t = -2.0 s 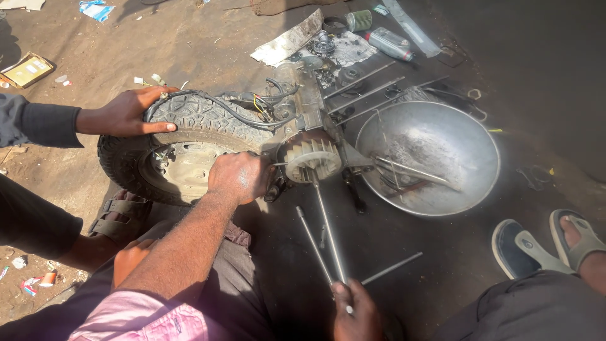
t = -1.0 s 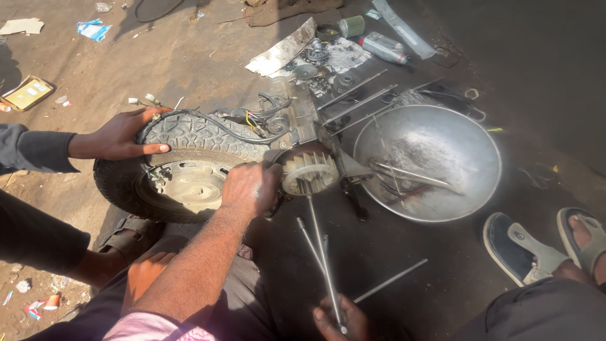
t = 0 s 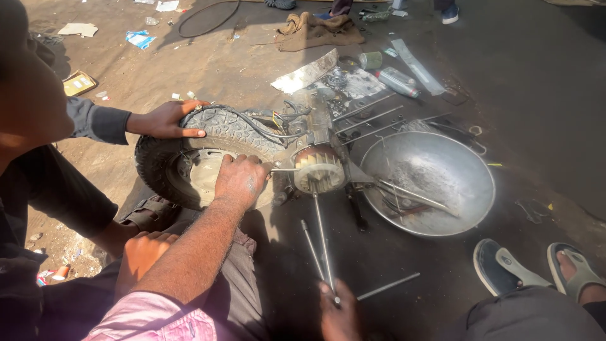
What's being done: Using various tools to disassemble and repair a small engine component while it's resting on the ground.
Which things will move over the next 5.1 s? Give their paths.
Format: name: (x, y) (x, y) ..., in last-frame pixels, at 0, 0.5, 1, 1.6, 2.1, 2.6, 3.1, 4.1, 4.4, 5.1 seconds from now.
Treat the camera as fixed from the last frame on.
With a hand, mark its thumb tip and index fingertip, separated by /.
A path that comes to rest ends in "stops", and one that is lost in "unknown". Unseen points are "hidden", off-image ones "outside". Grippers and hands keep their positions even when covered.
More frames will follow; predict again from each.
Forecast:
steel T-handle socket wrench: (325, 244) (316, 249) (319, 244) stops
green-handled screwdriver: (271, 170) (277, 165) (274, 166) (280, 162) (274, 152) (268, 143) (275, 145) (286, 147) (282, 148) (272, 152)
left hand: (260, 180)/(264, 173) (269, 171)/(267, 169) (272, 172)/(275, 169) (270, 160)/(277, 158) (275, 155)/(267, 147) (270, 146)/(254, 137) (283, 143)/(277, 143) (273, 148)/(267, 146) (286, 155)/(266, 146) (284, 157)/(257, 154)
right hand: (322, 287)/(320, 291) (317, 294)/(314, 292) (317, 292)/(320, 289) (317, 293)/(309, 297) (318, 293)/(311, 296) (316, 290)/(308, 294) (315, 292)/(308, 296) (311, 283)/(305, 286) (310, 281)/(307, 291) (319, 285)/(318, 284)

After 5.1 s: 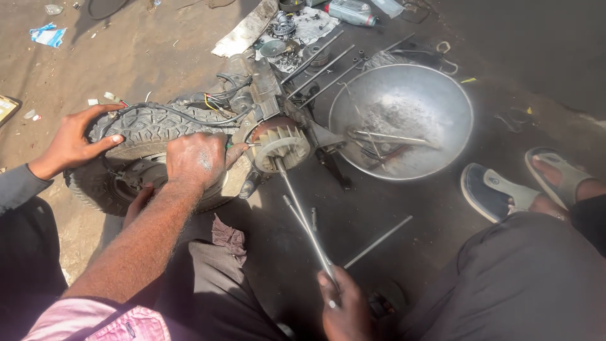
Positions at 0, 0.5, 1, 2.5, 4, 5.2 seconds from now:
steel T-handle socket wrench: (307, 227) (303, 222) (297, 223) (328, 216) (323, 219) (325, 221)
right hand: (321, 275)/(320, 272) (314, 263)/(315, 260) (300, 270)/(299, 274) (341, 256)/(346, 250) (328, 268)/(335, 262) (332, 268)/(331, 272)

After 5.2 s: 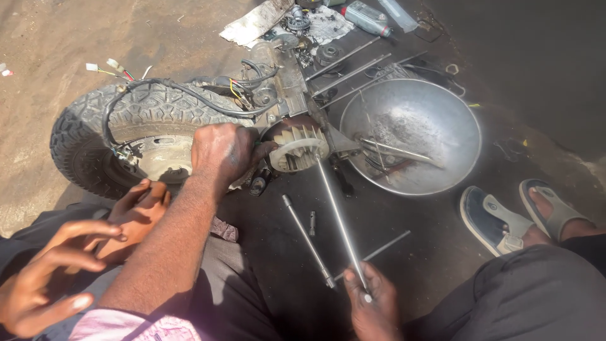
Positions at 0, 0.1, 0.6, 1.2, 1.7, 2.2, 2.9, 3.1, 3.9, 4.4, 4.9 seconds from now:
steel T-handle socket wrench: (342, 224) (339, 226) (340, 227) (343, 220) (342, 225) (341, 222) (340, 220) (341, 223) (342, 227) (333, 227) (327, 229)
right hand: (346, 272)/(343, 276) (344, 273)/(340, 275) (342, 275)/(340, 275) (344, 271)/(342, 274) (345, 274)/(343, 271) (348, 270)/(356, 258) (344, 269)/(340, 271) (343, 270)/(337, 274) (347, 275)/(345, 279) (343, 277)/(348, 267) (336, 279)/(342, 269)

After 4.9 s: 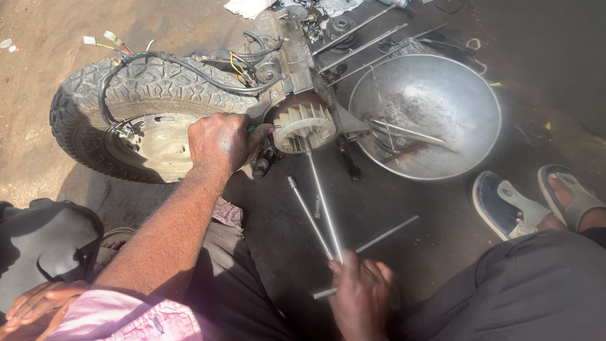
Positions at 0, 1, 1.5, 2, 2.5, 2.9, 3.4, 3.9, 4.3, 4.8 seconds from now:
steel T-handle socket wrench: (328, 214) (329, 215) (320, 214) (312, 215) (313, 218) (314, 219) (344, 209) stops
right hand: (336, 265)/(342, 255) (341, 273)/(348, 260) (328, 269)/(334, 251) (315, 270)/(321, 258) (314, 275)/(315, 269) (317, 277)/(319, 261) (353, 256)/(353, 256) (352, 256)/(353, 253) (345, 264)/(342, 262) (343, 266)/(341, 260)

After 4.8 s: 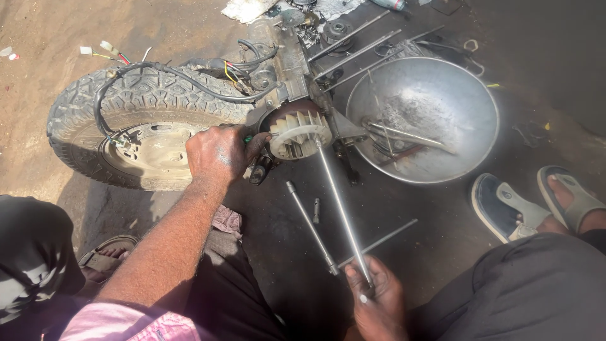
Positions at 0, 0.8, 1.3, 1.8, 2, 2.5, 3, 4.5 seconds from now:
steel T-handle socket wrench: (344, 214) (343, 220) (322, 219) (319, 225) (318, 226) (332, 222) stops
right hand: (347, 270)/(344, 265) (349, 272)/(354, 262) (329, 270)/(337, 259) (319, 280)/(320, 283) (319, 285)/(321, 281) (336, 269)/(339, 267) (334, 277)/(332, 276) (332, 278)/(331, 280)

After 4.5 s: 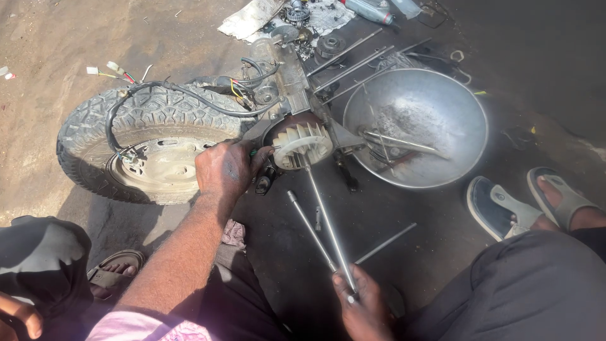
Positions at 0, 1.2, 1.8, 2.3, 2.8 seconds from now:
steel T-handle socket wrench: (330, 225) (326, 229) (319, 231) (329, 232) (347, 225)
right hand: (335, 278)/(334, 281) (334, 278)/(340, 271) (323, 287)/(323, 281) (346, 278)/(342, 282) (356, 271)/(364, 262)

